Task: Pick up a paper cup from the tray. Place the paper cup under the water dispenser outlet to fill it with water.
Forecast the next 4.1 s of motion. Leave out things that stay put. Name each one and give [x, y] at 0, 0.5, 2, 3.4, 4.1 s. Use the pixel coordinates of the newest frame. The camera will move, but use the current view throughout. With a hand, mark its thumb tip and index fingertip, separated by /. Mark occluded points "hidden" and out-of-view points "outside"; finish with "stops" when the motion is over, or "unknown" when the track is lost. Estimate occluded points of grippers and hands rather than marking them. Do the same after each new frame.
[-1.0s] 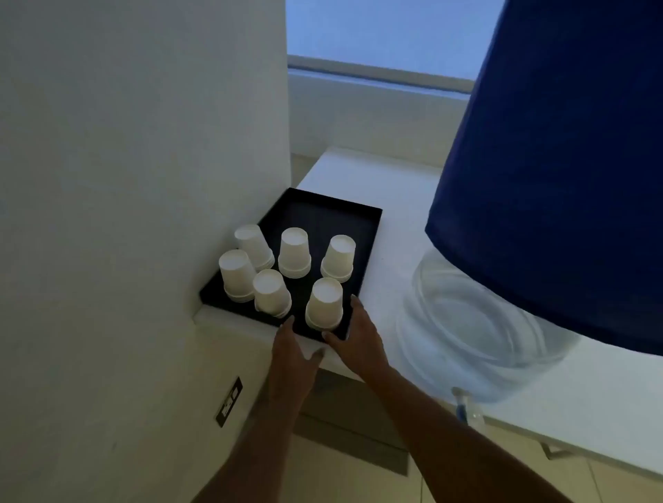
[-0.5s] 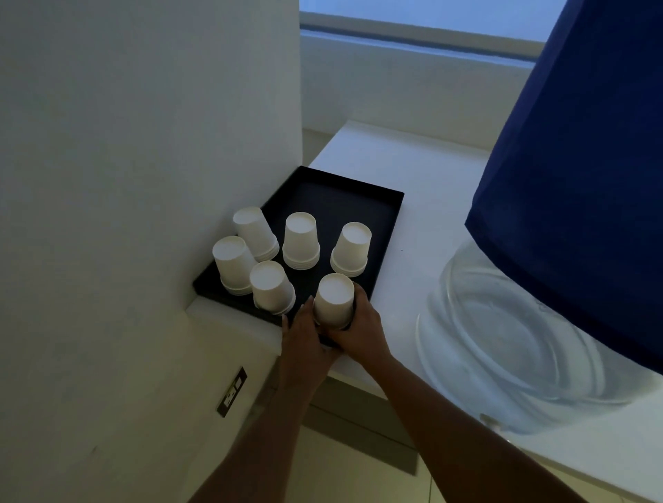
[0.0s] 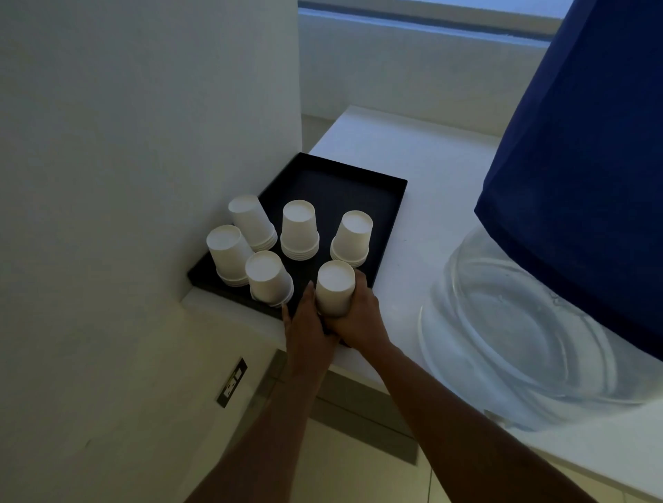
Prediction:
white paper cup: [335, 287] [337, 285] outside [488, 463] [486, 464]
left hand: [340, 322]/[314, 282] [332, 310]/[311, 286] outside/[450, 502] [517, 435]/[524, 424] [517, 435]/[522, 424]
right hand: [312, 314]/[343, 269] [312, 311]/[347, 271] outside [455, 479]/[487, 434] [454, 479]/[486, 432]

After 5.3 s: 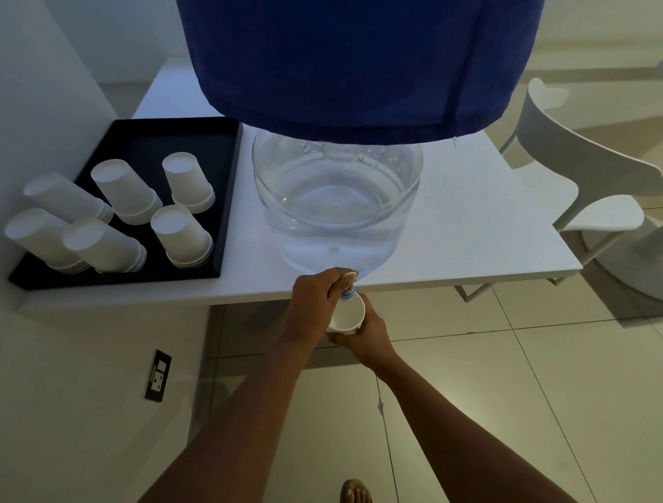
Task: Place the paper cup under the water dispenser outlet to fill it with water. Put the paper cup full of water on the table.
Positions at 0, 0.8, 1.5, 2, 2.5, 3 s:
white paper cup: [347, 314] [348, 316] [357, 334] [445, 282] [484, 221] [474, 214]
white dispenser tap lever: [349, 278] [351, 285] [349, 291] stops
left hand: [347, 277]/[350, 265] [350, 304]/[357, 278] [345, 356]/[323, 313] [447, 311]/[434, 271] [482, 236]/[470, 211] [467, 232]/[459, 210]
right hand: [326, 337]/[343, 294] [325, 338]/[343, 297] [338, 357]/[360, 316] [424, 301]/[446, 268] [468, 234]/[486, 210] [457, 229]/[478, 206]

